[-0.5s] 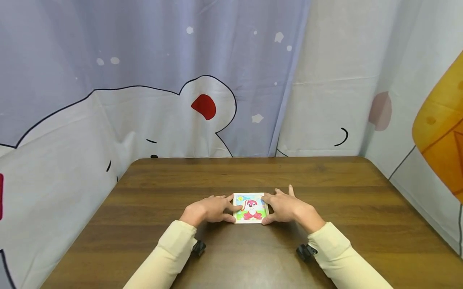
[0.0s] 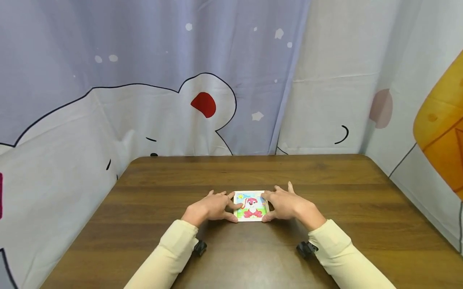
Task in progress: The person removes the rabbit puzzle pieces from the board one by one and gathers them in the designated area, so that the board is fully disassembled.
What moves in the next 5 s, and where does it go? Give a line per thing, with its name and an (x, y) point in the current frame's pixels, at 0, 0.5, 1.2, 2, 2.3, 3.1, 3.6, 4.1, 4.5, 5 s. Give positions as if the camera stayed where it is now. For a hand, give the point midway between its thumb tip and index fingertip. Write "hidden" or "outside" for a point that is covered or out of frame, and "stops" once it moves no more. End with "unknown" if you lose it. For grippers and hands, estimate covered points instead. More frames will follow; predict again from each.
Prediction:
right hand: (259, 205) (244, 198) (237, 199) (238, 195) (239, 196) (238, 193) (237, 193) (235, 193) (236, 192) (239, 188)

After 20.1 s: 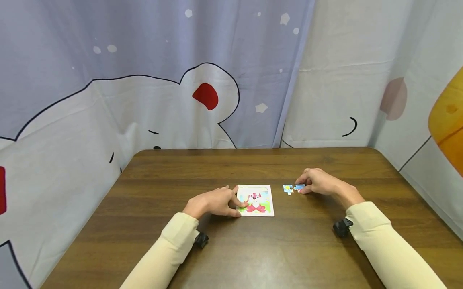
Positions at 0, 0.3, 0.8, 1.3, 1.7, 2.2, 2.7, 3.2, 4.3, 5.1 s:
right hand: (294, 188) (294, 189) (295, 188) (294, 188) (294, 189) (295, 183) (272, 184) (260, 190) (257, 194) (256, 192)

